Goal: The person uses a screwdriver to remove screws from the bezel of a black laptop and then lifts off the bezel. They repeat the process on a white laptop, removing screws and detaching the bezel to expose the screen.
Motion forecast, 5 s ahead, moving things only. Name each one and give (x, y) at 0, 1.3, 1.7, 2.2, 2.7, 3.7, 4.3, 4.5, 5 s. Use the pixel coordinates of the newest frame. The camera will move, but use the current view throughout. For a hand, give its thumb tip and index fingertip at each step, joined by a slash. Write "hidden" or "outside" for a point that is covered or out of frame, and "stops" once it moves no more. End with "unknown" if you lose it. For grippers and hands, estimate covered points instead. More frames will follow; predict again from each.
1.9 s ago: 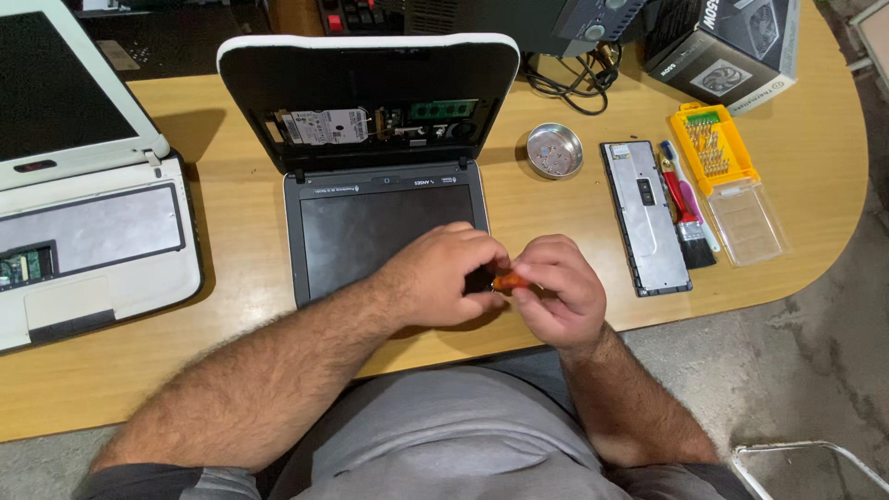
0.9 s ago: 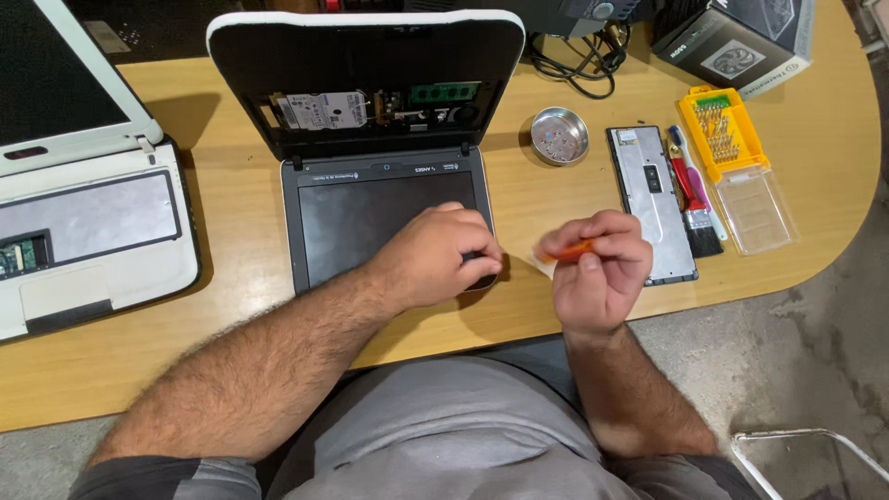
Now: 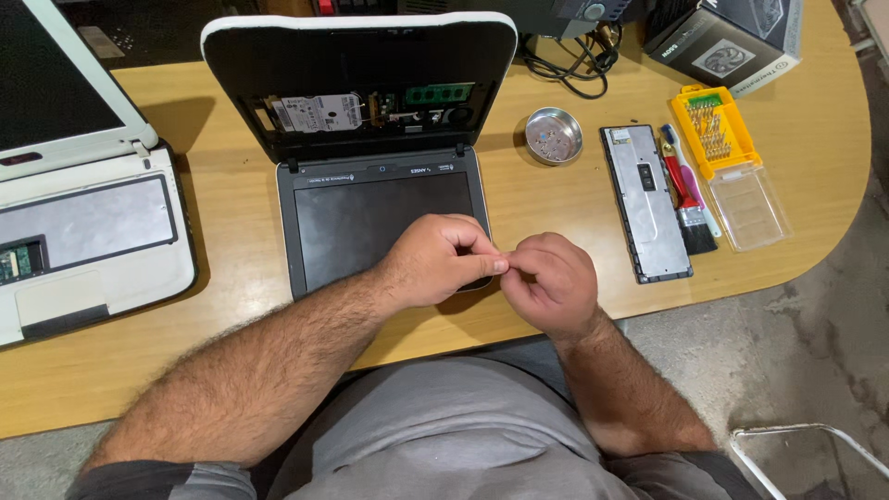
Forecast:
orange-handled screwdriver: hidden hidden hidden hidden (627, 169) (305, 168) (305, 149) (305, 149) (296, 155)
left hand: (500, 267)/(497, 263) (489, 255)/(489, 253) (490, 255)/(489, 253) (489, 261)/(490, 254) (488, 262)/(489, 255) (242, 194)/(266, 182) (286, 197)/(287, 171) (286, 195)/(289, 169) (289, 190)/(293, 161)
right hand: (504, 258)/(504, 260) (558, 226)/(561, 235) (619, 178)/(621, 176) (609, 175)/(610, 174) (607, 174)/(609, 171) (294, 180)/(285, 153) (292, 155)/(293, 132) (291, 155)/(292, 134) (285, 158)/(275, 134)

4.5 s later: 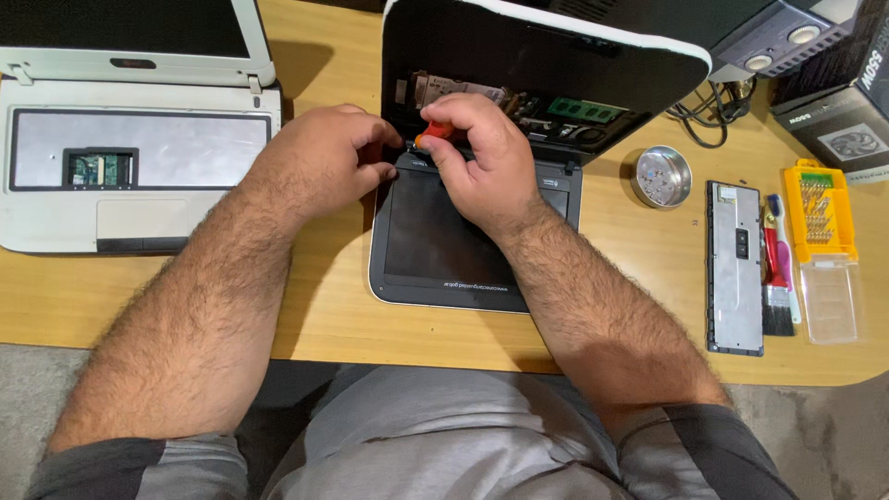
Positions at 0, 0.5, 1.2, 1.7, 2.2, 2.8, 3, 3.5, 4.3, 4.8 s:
orange-handled screwdriver: (435, 132) (428, 137) (407, 146) hidden hidden hidden hidden hidden hidden (428, 141)
left hand: (388, 169)/(397, 142) (394, 166)/(404, 135) (405, 152)/(399, 144) (406, 152)/(418, 140) (406, 155)/(395, 146) (405, 156)/(404, 139) (409, 154)/(408, 141) (407, 158)/(392, 146) (421, 154)/(426, 130) (420, 149)/(424, 128)
right hand: (419, 135)/(427, 113) (415, 137)/(415, 110) (404, 137)/(398, 110) (411, 139)/(378, 115) (401, 156)/(399, 131) (403, 153)/(399, 126) (408, 148)/(399, 129) (410, 149)/(406, 122) (415, 145)/(404, 122) (425, 144)/(413, 116)

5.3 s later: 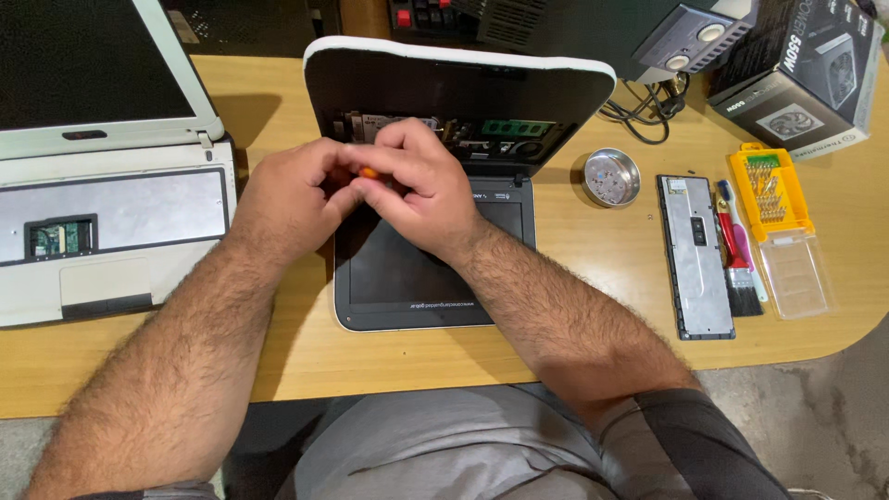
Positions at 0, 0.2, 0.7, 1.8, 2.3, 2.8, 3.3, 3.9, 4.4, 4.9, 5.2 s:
left hand: (360, 181)/(358, 165) (339, 179)/(337, 165) (340, 190)/(345, 170) (344, 196)/(346, 173) (344, 194)/(349, 170) (344, 197)/(348, 174) (341, 197)/(344, 174) (342, 196)/(345, 173) (341, 199)/(343, 175) (341, 197)/(343, 173) (352, 195)/(353, 176)
right hand: (359, 179)/(351, 145) (383, 154)/(357, 129) (369, 164)/(357, 142) (369, 164)/(355, 146) (369, 166)/(355, 151) (370, 164)/(353, 150) (368, 168)/(351, 151) (382, 163)/(349, 147) (378, 173)/(351, 146) (377, 164)/(360, 143) (382, 166)/(365, 147)

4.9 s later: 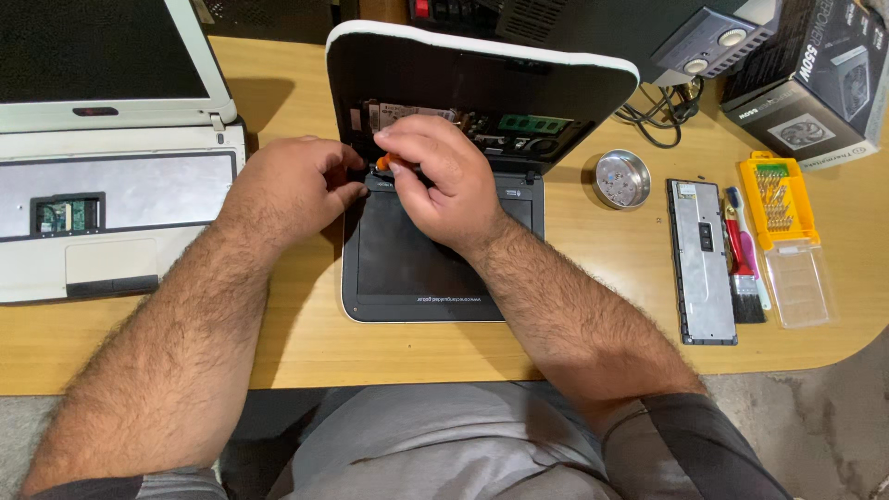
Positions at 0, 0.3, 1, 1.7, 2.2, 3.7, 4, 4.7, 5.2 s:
orange-handled screwdriver: (386, 161) (387, 162) hidden hidden (699, 241) (573, 259) (406, 267) (360, 300) (363, 305)
left hand: (352, 187)/(355, 164) (363, 185)/(365, 167) (372, 186)/(366, 185) (370, 188)/(372, 179) (374, 173)/(375, 171) (351, 229)/(351, 219) (355, 242)/(353, 220) stops
right hand: (394, 154)/(378, 132) (398, 157)/(383, 137) (378, 178)/(368, 172) (400, 199)/(397, 200) (686, 241)/(681, 246) (558, 263)/(541, 245) (382, 292)/(391, 259) (351, 315)/(340, 289) (357, 328)/(346, 299)

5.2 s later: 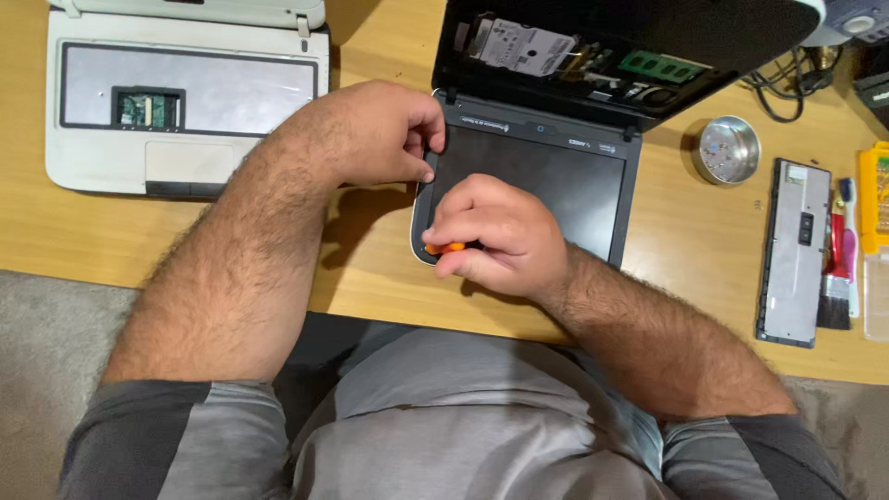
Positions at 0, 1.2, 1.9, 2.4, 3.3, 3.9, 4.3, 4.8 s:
right hand: (435, 270)/(427, 238) (432, 255)/(422, 238) (449, 232)/(426, 243) (454, 228)/(423, 239) (449, 238)/(418, 241) (432, 284)/(423, 254) (454, 248)/(421, 245) (433, 268)/(423, 257)

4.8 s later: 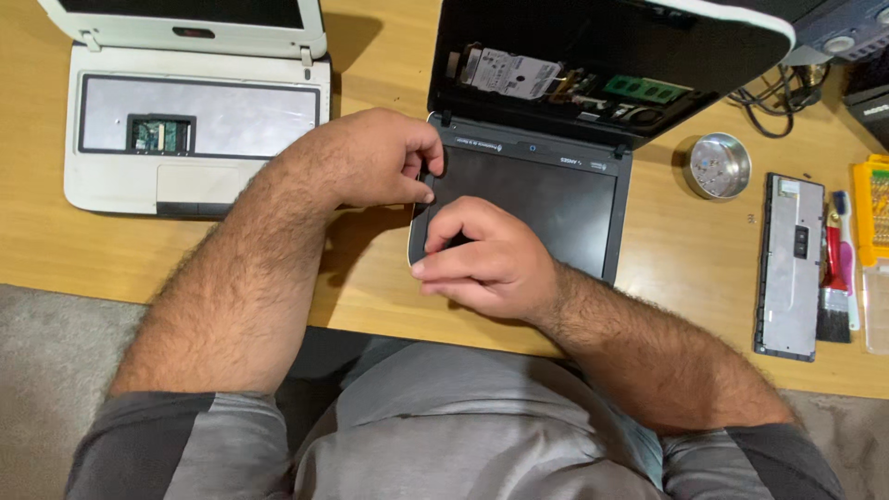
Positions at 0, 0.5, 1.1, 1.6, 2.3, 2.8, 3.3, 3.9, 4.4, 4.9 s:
orange-handled screwdriver: hidden (427, 261) (433, 252) (437, 244) (437, 249) (437, 252) (515, 185) hidden hidden hidden
left hand: (426, 199)/(426, 176) (428, 197)/(427, 177) (428, 195)/(426, 176) (428, 197)/(426, 178) (430, 195)/(428, 177) (427, 198)/(428, 179) (441, 228)/(466, 206) (465, 207)/(469, 197) (467, 216)/(460, 202) (469, 181)/(470, 164)
right hand: (425, 283)/(415, 271) (433, 265)/(408, 247) (423, 287)/(416, 261) (433, 265)/(412, 265) (430, 276)/(405, 254) (453, 249)/(425, 239) (523, 188)/(523, 165) (546, 188)/(548, 192) (480, 200)/(485, 193) (587, 195)/(583, 193)

